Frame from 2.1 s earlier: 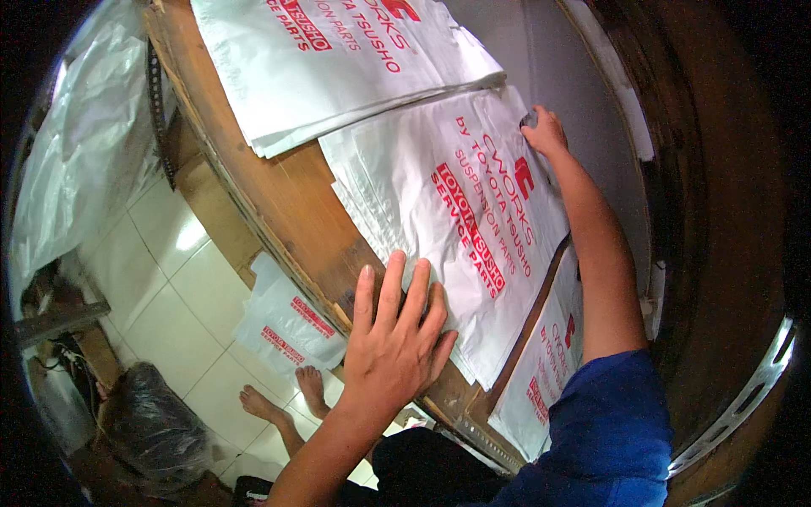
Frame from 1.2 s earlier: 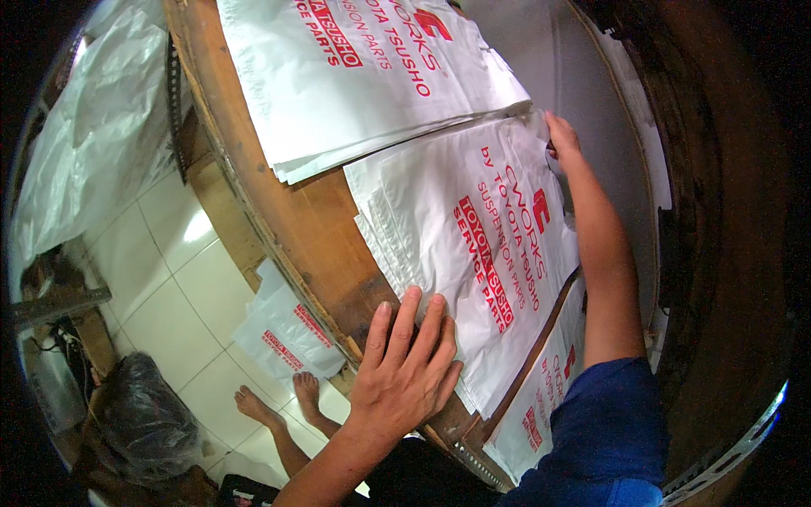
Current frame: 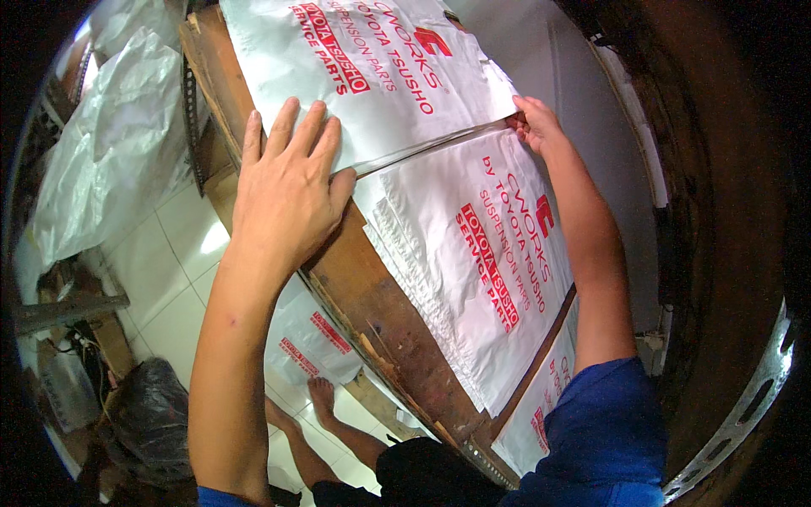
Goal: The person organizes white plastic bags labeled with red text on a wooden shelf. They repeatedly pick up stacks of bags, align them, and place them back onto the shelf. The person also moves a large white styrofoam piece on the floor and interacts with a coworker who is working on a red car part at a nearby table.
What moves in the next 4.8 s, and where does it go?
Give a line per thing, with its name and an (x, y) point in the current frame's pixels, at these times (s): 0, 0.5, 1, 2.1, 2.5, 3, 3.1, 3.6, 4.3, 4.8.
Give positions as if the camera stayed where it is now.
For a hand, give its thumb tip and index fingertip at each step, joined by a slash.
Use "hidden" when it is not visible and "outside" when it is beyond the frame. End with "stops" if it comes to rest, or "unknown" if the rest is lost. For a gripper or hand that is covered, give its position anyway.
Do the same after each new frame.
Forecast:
left hand: (336, 167)/(329, 116) (340, 165)/(333, 119) (343, 162)/(333, 120) (346, 164)/(336, 120) (346, 164)/(336, 120) (347, 165)/(335, 121) (346, 163)/(331, 120) (351, 168)/(341, 122) (350, 178)/(343, 133) (338, 198)/(322, 141)
right hand: (512, 98)/(514, 99) (529, 76)/(540, 75) (516, 84)/(543, 90) (531, 90)/(536, 98) (537, 77)/(542, 80) (538, 83)/(556, 79) (514, 82)/(535, 70) (488, 89)/(499, 76) (418, 124)/(421, 74) (360, 62)/(367, 32)

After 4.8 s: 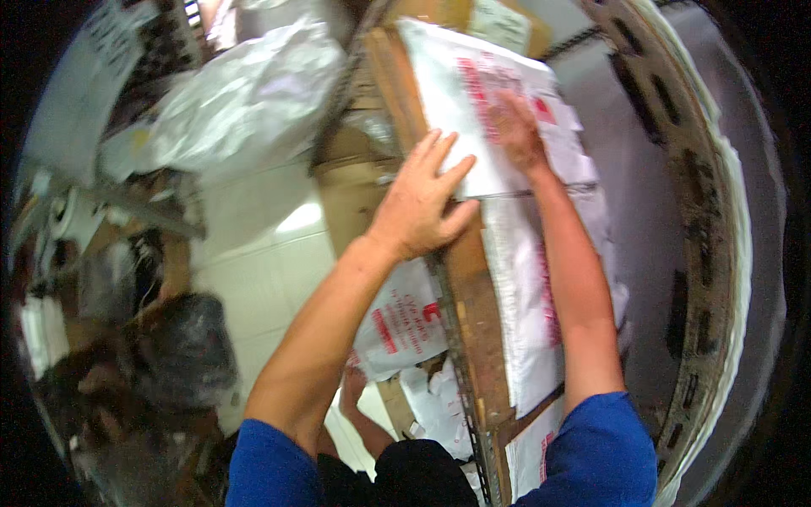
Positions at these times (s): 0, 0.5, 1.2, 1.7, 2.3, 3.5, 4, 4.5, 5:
white plastic bag with red print: hidden hidden hidden hidden hidden outside (444, 162) (511, 116) (510, 111)
left hand: (471, 210)/(473, 170) (362, 457)/(354, 448) (367, 474)/(355, 464) unknown
right hand: (494, 119)/(501, 97) (450, 115)/(467, 83) (369, 435)/(369, 424) (361, 472)/(356, 463) outside (456, 388)/(459, 323) (560, 176)/(577, 167) (598, 181)/(613, 187) (601, 177)/(615, 176)

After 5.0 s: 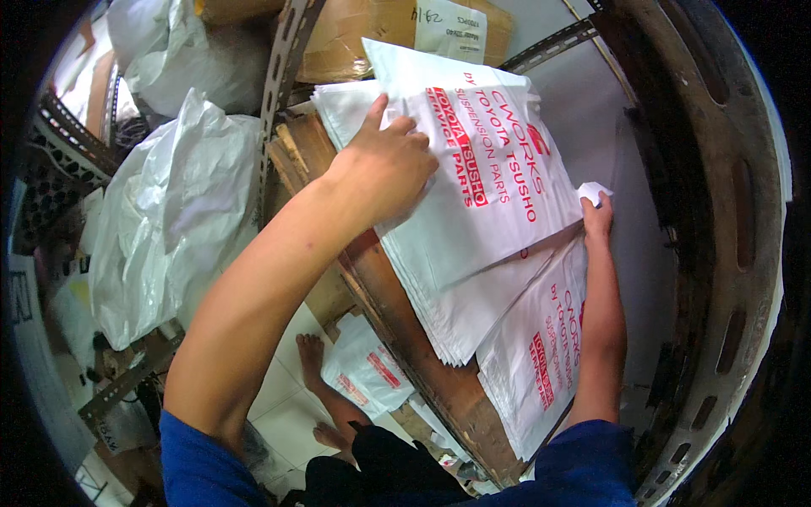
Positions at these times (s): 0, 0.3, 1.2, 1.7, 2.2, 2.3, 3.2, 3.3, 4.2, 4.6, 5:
white plastic bag with red print: (482, 158) (478, 177) (470, 175) (471, 173) (486, 208) (490, 218) (537, 361) stops
white plastic bag with red print: outside outside outside outside outside outside hidden hidden outside outside (469, 498)
left hand: (421, 187)/(423, 169) (437, 228)/(427, 201) (430, 263)/(422, 227) (425, 308)/(425, 235) unknown
right hand: (588, 198)/(601, 190) (544, 127)/(554, 118) (535, 98)/(536, 96) (528, 78)/(529, 72) outside/(202, 487) outside outside outside outside outside (553, 451)/(554, 437)

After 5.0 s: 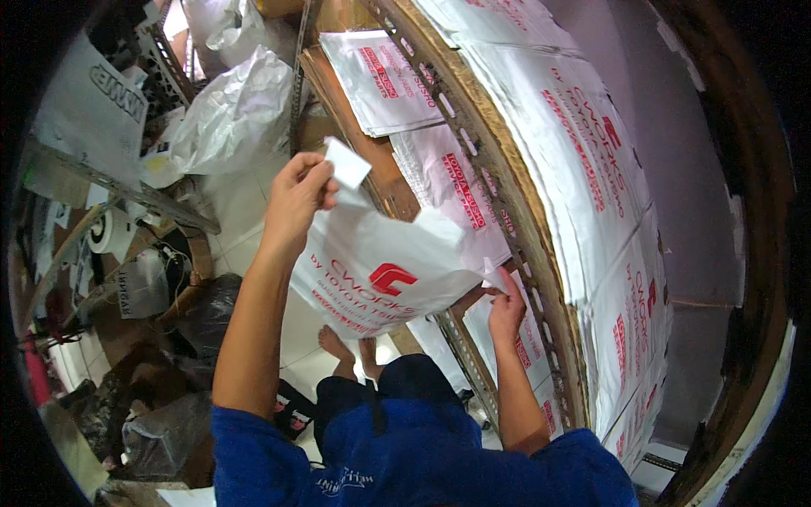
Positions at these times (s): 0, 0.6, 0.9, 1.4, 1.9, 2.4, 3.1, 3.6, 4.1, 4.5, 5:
white plastic bag with red print: (387, 273) (445, 214) (474, 198) (466, 194) (459, 188) (468, 190) (456, 187) (464, 191) (469, 196) (469, 191) (483, 200)
left hand: (330, 163)/(331, 162) (470, 95)/(476, 97) (491, 115)/(493, 106) (407, 165)/(406, 149) (410, 169)/(408, 151) (412, 171)/(409, 151) (412, 172)/(408, 155) (417, 162)/(413, 141) (415, 156)/(415, 145) (414, 150)/(412, 138) (416, 152)/(419, 145)
right hand: (498, 296)/(496, 277) (547, 227)/(570, 217) (571, 212)/(592, 213) (583, 198)/(600, 189) (571, 174)/(582, 168) (531, 120)/(537, 119) (562, 122)/(571, 118) (542, 242)/(559, 234) (501, 268)/(510, 258) (552, 223)/(558, 222) (579, 203)/(587, 212)

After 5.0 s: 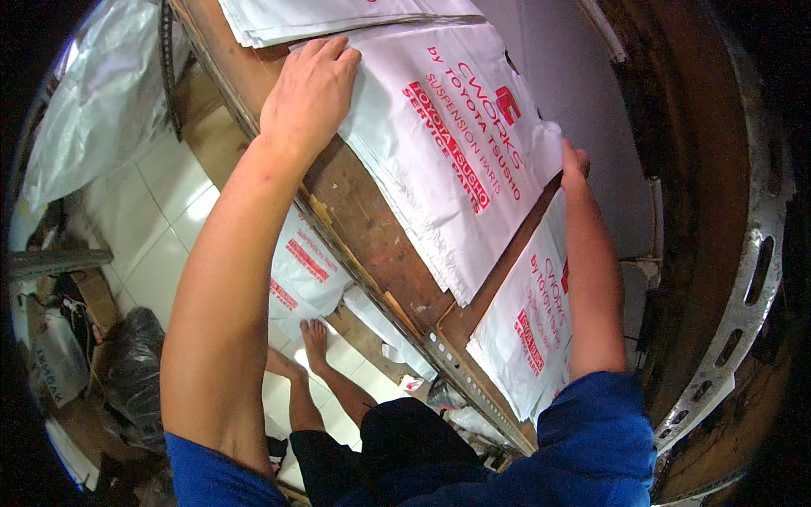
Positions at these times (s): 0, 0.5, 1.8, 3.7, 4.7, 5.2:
white plastic bag with red print: (454, 142) (442, 140) (449, 141) (452, 130) (442, 134) (436, 135)
left hand: (342, 69)/(345, 57) (328, 72)/(336, 58) (349, 66)/(340, 48) (337, 65)/(340, 52) (286, 313)/(279, 290) (298, 442)/(294, 440)
right hand: (558, 138)/(565, 148) (569, 128)/(570, 132) (520, 197)/(534, 181) (468, 249)/(479, 239) (431, 259)/(447, 227) (514, 192)/(510, 187)

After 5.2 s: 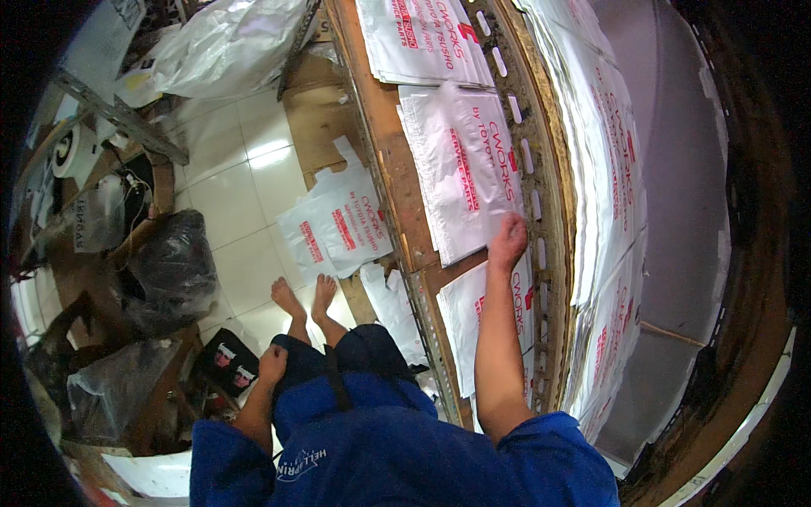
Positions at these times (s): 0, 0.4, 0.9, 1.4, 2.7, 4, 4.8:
left hand: (282, 350)/(278, 350) (286, 321)/(286, 321) (276, 335)/(275, 336) (284, 321)/(282, 320) (450, 192)/(457, 173) (432, 116)/(445, 106) (389, 117)/(389, 100)
right hand: (503, 217)/(504, 216) (469, 226)/(466, 216) (457, 223)/(461, 222) (505, 208)/(509, 210) (472, 229)/(476, 221) (460, 252)/(467, 251) (444, 273)/(458, 260)

